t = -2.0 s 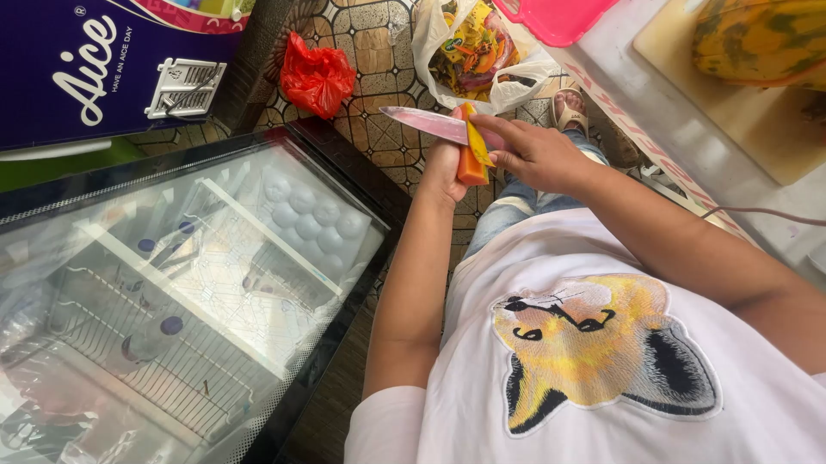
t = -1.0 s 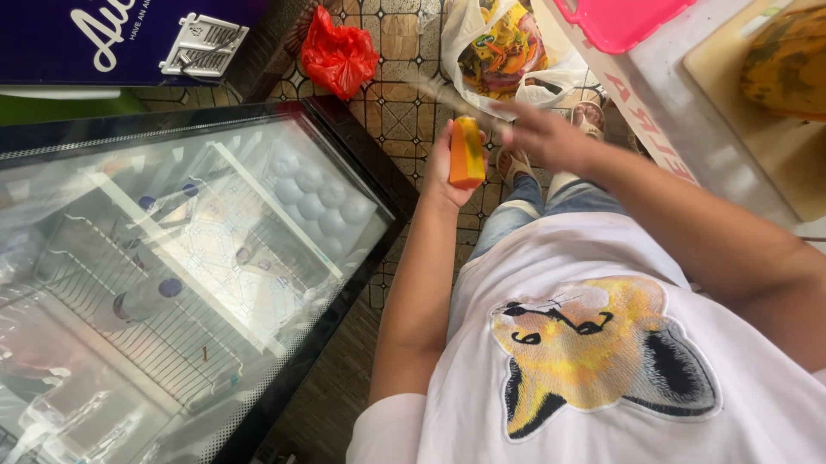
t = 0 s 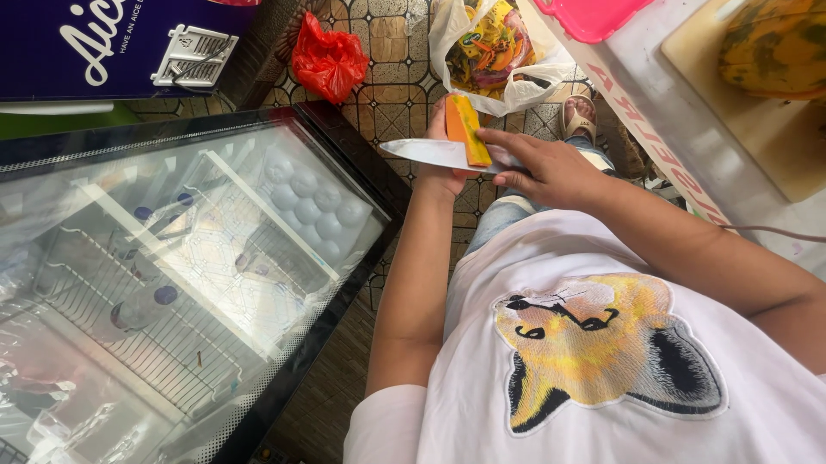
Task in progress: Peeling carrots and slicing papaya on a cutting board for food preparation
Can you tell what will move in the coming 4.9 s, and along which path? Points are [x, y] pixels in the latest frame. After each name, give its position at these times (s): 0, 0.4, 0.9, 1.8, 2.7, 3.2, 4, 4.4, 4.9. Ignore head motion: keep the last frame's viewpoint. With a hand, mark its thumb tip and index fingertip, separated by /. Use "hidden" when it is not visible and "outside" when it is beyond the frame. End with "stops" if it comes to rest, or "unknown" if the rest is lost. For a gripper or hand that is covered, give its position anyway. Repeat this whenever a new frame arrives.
kitchen knife with black handle: [457, 155] [458, 144] [461, 126] [504, 120] [792, 238] outside outside outside outside
orange papaya wedge: [462, 133] [468, 139] [473, 148] [436, 195] outside outside stops
left hand: [441, 102]/[454, 94] [448, 99]/[470, 95] [455, 100]/[473, 100] [428, 159]/[448, 152] outside outside outside outside outside
right hand: [490, 176]/[475, 130] [495, 166]/[482, 118] [500, 153]/[487, 109] [497, 104]/[500, 105] [820, 191]/[810, 147] outside outside outside outside

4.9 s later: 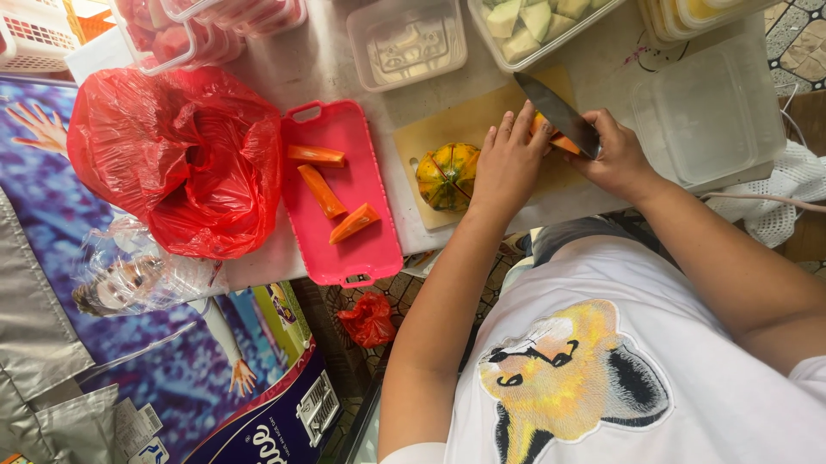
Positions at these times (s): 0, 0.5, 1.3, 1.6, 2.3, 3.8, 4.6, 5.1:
kitchen knife with black handle: [570, 124] [634, 116] [375, 266] [382, 343] [417, 376] [403, 346] [415, 299] [415, 285]
orange papaya wedge: [558, 137] [594, 180] [411, 324] [391, 348] [410, 331] [418, 335] [405, 352] [395, 381]
left hand: [546, 147]/[548, 121] [519, 175]/[517, 146] [381, 316]/[416, 306] [364, 349]/[382, 331] [398, 335]/[406, 324] [409, 338]/[415, 324] [391, 360]/[390, 336] [381, 378]/[376, 360]
right hand: [570, 155]/[579, 125] [600, 197]/[605, 156] [400, 296]/[389, 276] [398, 350]/[382, 326] [436, 375]/[417, 356] [422, 344]/[409, 324] [402, 304]/[412, 302] [397, 290]/[414, 289]

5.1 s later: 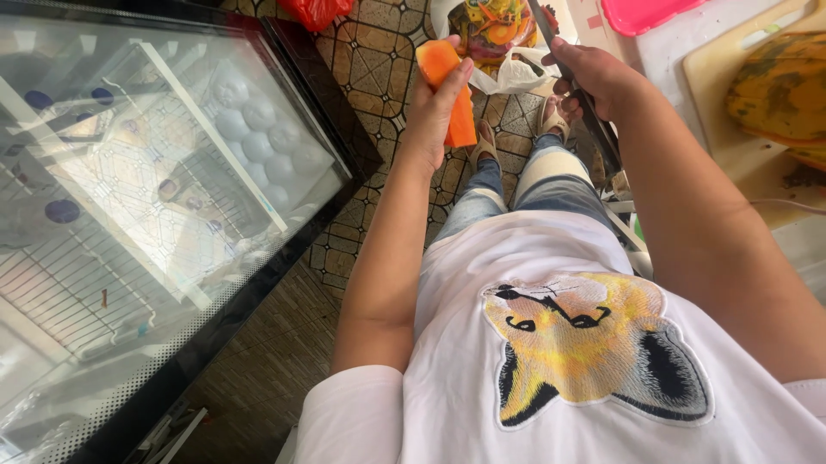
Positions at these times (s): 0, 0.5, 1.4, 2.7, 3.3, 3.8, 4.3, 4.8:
kitchen knife with black handle: [564, 67] [509, 61] [466, 110] [512, 65] [442, 162] [447, 141] [454, 126] [452, 103]
orange papaya wedge: [449, 90] [457, 94] [475, 89] [437, 150] [446, 106] [452, 100] [455, 105] [464, 111]
left hand: [468, 66]/[459, 40] [435, 52]/[453, 48] [454, 45]/[477, 44] [418, 112]/[435, 106] [424, 67]/[452, 70] [436, 50]/[455, 58] [428, 50]/[456, 52] [442, 55]/[467, 53]
right hand: [555, 39]/[546, 67] [527, 93]/[514, 76] [505, 149]/[495, 104] [508, 43]/[507, 73] [480, 185]/[461, 132] [490, 171]/[476, 115] [490, 155]/[481, 103] [498, 136]/[486, 81]

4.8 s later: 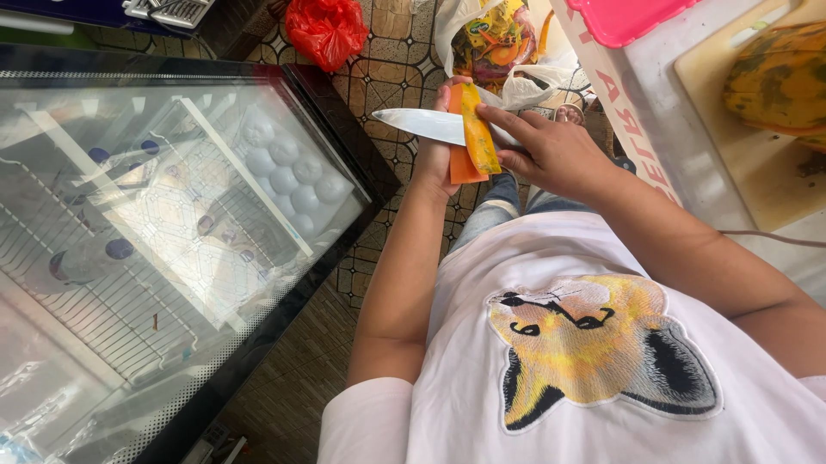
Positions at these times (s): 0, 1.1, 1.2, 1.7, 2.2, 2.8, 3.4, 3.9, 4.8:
kitchen knife with black handle: [454, 129] [498, 115] [509, 128] [509, 78] [796, 217] outside outside outside [478, 160]
orange papaya wedge: [466, 135] [442, 167] [432, 180] [413, 197] outside outside stops
orange papaya wedge: hidden hidden hidden hidden hidden outside outside outside [480, 94]
left hand: [442, 88]/[465, 84] [433, 126]/[458, 117] [422, 140]/[448, 130] [397, 163]/[429, 154] [629, 11]/outside outside outside outside [469, 64]/[486, 72]
right hand: [499, 155]/[484, 107] [507, 110]/[495, 116] [504, 110]/[495, 113] [509, 58]/[505, 90] outside outside outside outside [511, 188]/[500, 131]

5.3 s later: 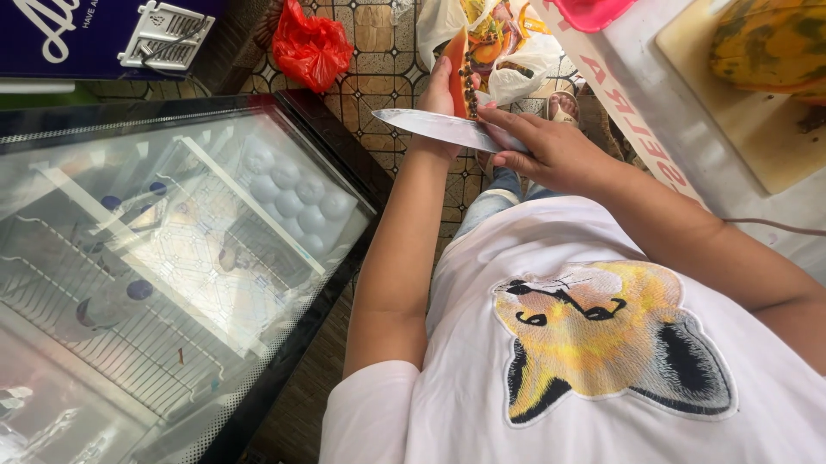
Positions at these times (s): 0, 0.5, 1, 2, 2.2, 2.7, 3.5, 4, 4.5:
kitchen knife with black handle: [458, 131] [459, 102] [460, 82] [519, 79] [516, 87] [530, 102] [528, 101] [515, 97] [518, 87]
orange papaya wedge: [462, 77] [470, 85] [473, 97] [452, 90] [445, 99] [436, 107] [444, 117] [441, 122] [436, 131]
left hand: [447, 56]/[468, 58] [452, 63]/[474, 62] [462, 91]/[479, 85] [440, 62]/[457, 50] [421, 60]/[449, 61] [425, 69]/[429, 66] [428, 84]/[441, 85] [423, 92]/[436, 90] [416, 103]/[428, 102]
right hand: [497, 160]/[481, 111] [498, 136]/[487, 92] [497, 117]/[488, 76] [507, 66]/[503, 91] [508, 65]/[503, 104] [515, 84]/[521, 107] [515, 78]/[511, 106] [502, 88]/[497, 86] [498, 80]/[508, 90]

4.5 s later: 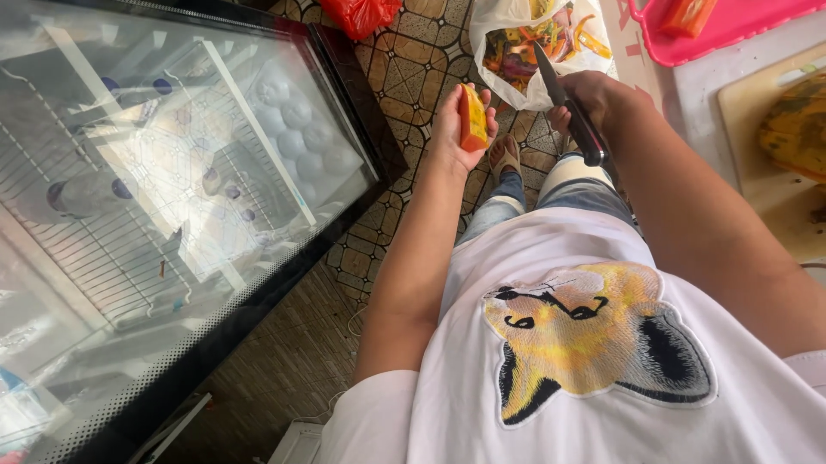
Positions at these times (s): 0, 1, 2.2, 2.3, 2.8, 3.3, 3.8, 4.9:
kitchen knife with black handle: [564, 101] [499, 133] [510, 88] [504, 87] [540, 104] [468, 112] [470, 158] [482, 110]
orange papaya wedge: [472, 119] [491, 96] [507, 134] [502, 140] [467, 159] [460, 133] [469, 109] [490, 131]
left hand: [462, 85]/[473, 87] [480, 66]/[493, 64] [509, 85]/[519, 99] [507, 92]/[520, 105] [460, 122]/[467, 123] [450, 100]/[468, 97] [459, 78]/[474, 76] [483, 74]/[504, 77]
right hand: [547, 87]/[554, 100] [529, 164]/[515, 119] [525, 119]/[521, 78] [522, 115]/[514, 82] [542, 76]/[528, 121] [495, 136]/[483, 106] [503, 181]/[495, 128] [516, 147]/[512, 98]

